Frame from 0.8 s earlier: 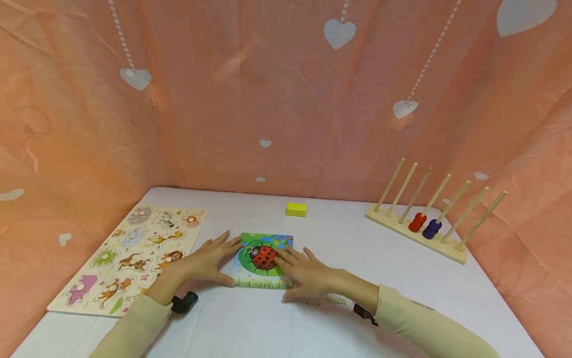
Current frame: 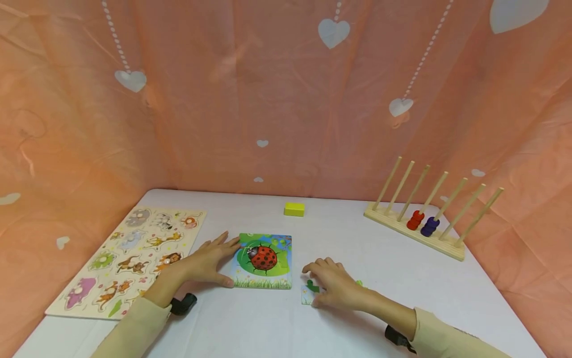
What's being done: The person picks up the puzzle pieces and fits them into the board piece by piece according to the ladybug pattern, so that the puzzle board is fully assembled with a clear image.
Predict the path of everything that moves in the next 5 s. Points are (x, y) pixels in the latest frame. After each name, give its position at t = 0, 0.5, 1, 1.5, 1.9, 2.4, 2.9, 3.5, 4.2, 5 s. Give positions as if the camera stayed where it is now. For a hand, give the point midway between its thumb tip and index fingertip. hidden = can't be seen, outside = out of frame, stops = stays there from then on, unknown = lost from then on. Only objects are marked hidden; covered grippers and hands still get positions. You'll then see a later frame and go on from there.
green and pale blue corner puzzle piece: (309, 292) (309, 292) (308, 293) (283, 272) (250, 270) (243, 274) stops
right hand: (305, 289) (304, 291) (305, 293) (279, 271) (245, 266) (239, 264) (241, 265) (238, 272) (241, 295) (252, 278)

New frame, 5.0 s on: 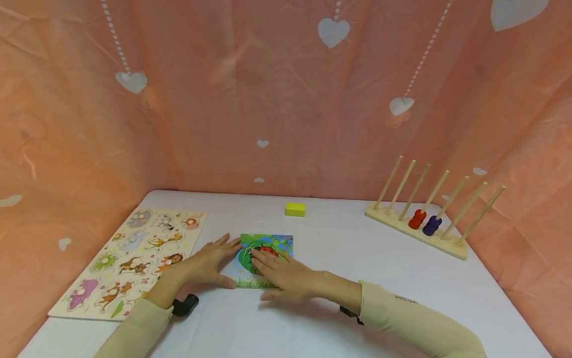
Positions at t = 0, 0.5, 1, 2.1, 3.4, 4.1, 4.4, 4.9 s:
grass-patterned edge puzzle piece: (335, 289) (335, 289) (334, 291) (335, 292) (261, 274) stops
right hand: (253, 278) (321, 283) (330, 289) (332, 294) (254, 271) stops

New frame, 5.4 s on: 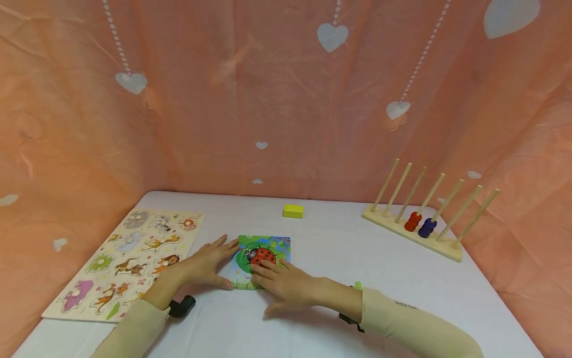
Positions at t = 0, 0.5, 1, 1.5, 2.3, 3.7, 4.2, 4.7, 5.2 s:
lime green corner puzzle piece: (357, 285) (357, 285) (357, 285) (357, 285) (357, 285) (353, 295) (298, 276) (279, 273) (280, 278)
right hand: (254, 295) (252, 302) (252, 301) (252, 302) (329, 290) (344, 293) (291, 272) (273, 267) (270, 276)

